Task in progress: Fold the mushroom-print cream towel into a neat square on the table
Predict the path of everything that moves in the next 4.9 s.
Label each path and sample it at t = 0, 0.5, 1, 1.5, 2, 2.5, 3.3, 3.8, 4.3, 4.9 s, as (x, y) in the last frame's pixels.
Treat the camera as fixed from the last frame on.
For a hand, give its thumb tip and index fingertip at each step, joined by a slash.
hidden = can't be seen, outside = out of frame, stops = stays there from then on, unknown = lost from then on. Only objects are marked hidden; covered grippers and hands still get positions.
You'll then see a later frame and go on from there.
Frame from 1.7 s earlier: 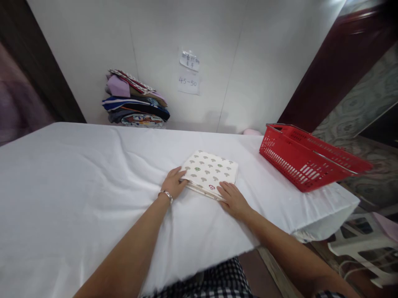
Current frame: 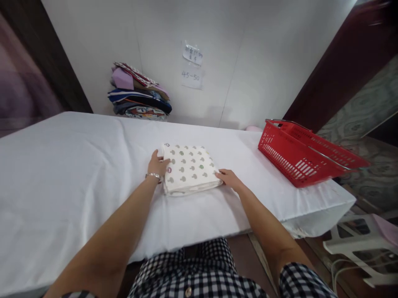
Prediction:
left hand: (171, 161)/(158, 151) (183, 187)/(183, 182) (184, 188)/(186, 184) (184, 187)/(183, 186) (185, 188)/(185, 185) (184, 185)/(184, 185) (184, 186)/(184, 188) (185, 189)/(185, 185) (184, 187)/(184, 186) (187, 192)/(188, 186)
right hand: (217, 173)/(216, 175) (219, 182)/(218, 176) (218, 184)/(216, 176) (222, 183)/(216, 177) (219, 184)/(216, 178) (220, 183)/(215, 179) (220, 185)/(215, 181) (220, 184)/(215, 179) (221, 184)/(216, 179) (218, 187)/(213, 180)

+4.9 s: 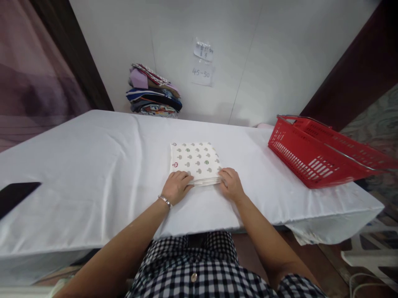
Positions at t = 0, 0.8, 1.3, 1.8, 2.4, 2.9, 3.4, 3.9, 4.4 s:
left hand: (192, 184)/(193, 179) (178, 172)/(174, 167) (185, 169)/(182, 168) (173, 156)/(172, 153) (172, 149)/(174, 145) (170, 147)/(172, 144) (193, 165)/(195, 158) (193, 166)/(194, 158) (183, 162)/(186, 155)
right hand: (222, 181)/(218, 174) (220, 172)/(221, 162) (210, 176)/(207, 170) (193, 186)/(187, 176) (195, 186)/(187, 176) (196, 187)/(186, 179) (195, 187)/(186, 179) (210, 159)/(211, 152) (212, 177)/(213, 166)

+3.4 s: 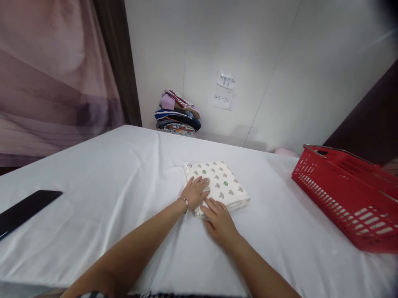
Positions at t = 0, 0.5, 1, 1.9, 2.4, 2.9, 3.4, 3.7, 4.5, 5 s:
mushroom-print cream towel: (215, 185) (212, 187) (210, 191) (209, 193) (210, 191) (212, 195) (212, 194) (211, 193) stops
left hand: (208, 192)/(211, 183) (208, 192)/(210, 183) (198, 186)/(202, 178) (217, 232)/(220, 210) (217, 231)/(221, 209) (206, 219)/(210, 210) (202, 218)/(210, 213) (203, 218)/(210, 212) (202, 218)/(211, 210) (197, 212)/(205, 211)
right hand: (209, 221)/(200, 209) (227, 186)/(228, 178) (229, 210)/(230, 196) (242, 182)/(238, 179) (245, 191)/(243, 184) (228, 229)/(226, 220) (224, 228)/(220, 221) (224, 228)/(220, 224) (226, 227)/(221, 221) (223, 231)/(218, 223)

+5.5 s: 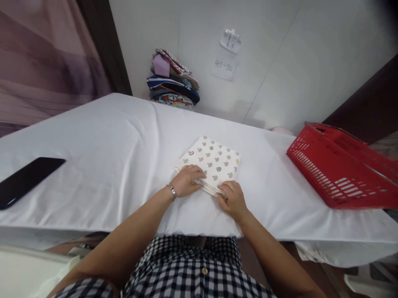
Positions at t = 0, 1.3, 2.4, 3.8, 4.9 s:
mushroom-print cream towel: (210, 163) (214, 163) (214, 163) (215, 163) (219, 158)
left hand: (201, 185)/(206, 179) (197, 171)/(196, 173) (191, 168)/(190, 157) (195, 164)/(185, 158) (203, 173)/(196, 158)
right hand: (219, 195)/(218, 189) (232, 191)/(227, 182) (215, 150)/(219, 144) (232, 165)/(241, 158) (239, 164)/(237, 163)

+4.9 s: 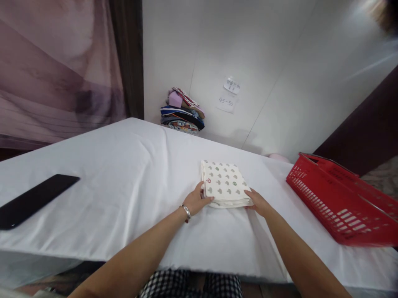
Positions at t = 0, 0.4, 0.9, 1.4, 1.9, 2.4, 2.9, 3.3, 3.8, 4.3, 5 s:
mushroom-print cream towel: (225, 183) (215, 186) (217, 185) (217, 185) (213, 184) (240, 183) (220, 193) (217, 192) (218, 193) (216, 195) (215, 196)
left hand: (211, 197)/(203, 181) (188, 184)/(189, 175) (229, 214)/(235, 204) (222, 213)/(231, 202) (218, 203)/(228, 193) (226, 150)/(224, 143) (205, 176)/(199, 173) (196, 176)/(193, 174) (201, 187)/(196, 189) (195, 186)/(192, 190) (194, 185)/(192, 191)
right hand: (244, 190)/(242, 188) (236, 206)/(231, 200) (236, 216)/(243, 198) (236, 218)/(242, 197) (240, 202)/(247, 183) (281, 173)/(280, 165) (238, 186)/(243, 180) (229, 187)/(227, 181) (202, 177)/(195, 174) (201, 170)/(196, 170) (195, 170)/(192, 172)

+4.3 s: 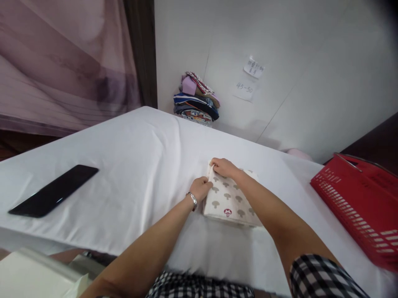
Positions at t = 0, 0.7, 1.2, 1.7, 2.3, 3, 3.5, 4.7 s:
right hand: (216, 167)/(211, 166) (210, 166)/(206, 168) (202, 172)/(204, 163) (202, 206)/(202, 186) (231, 233)/(225, 214) (259, 198)/(257, 193) (228, 181)/(228, 173) (270, 203)/(272, 194)

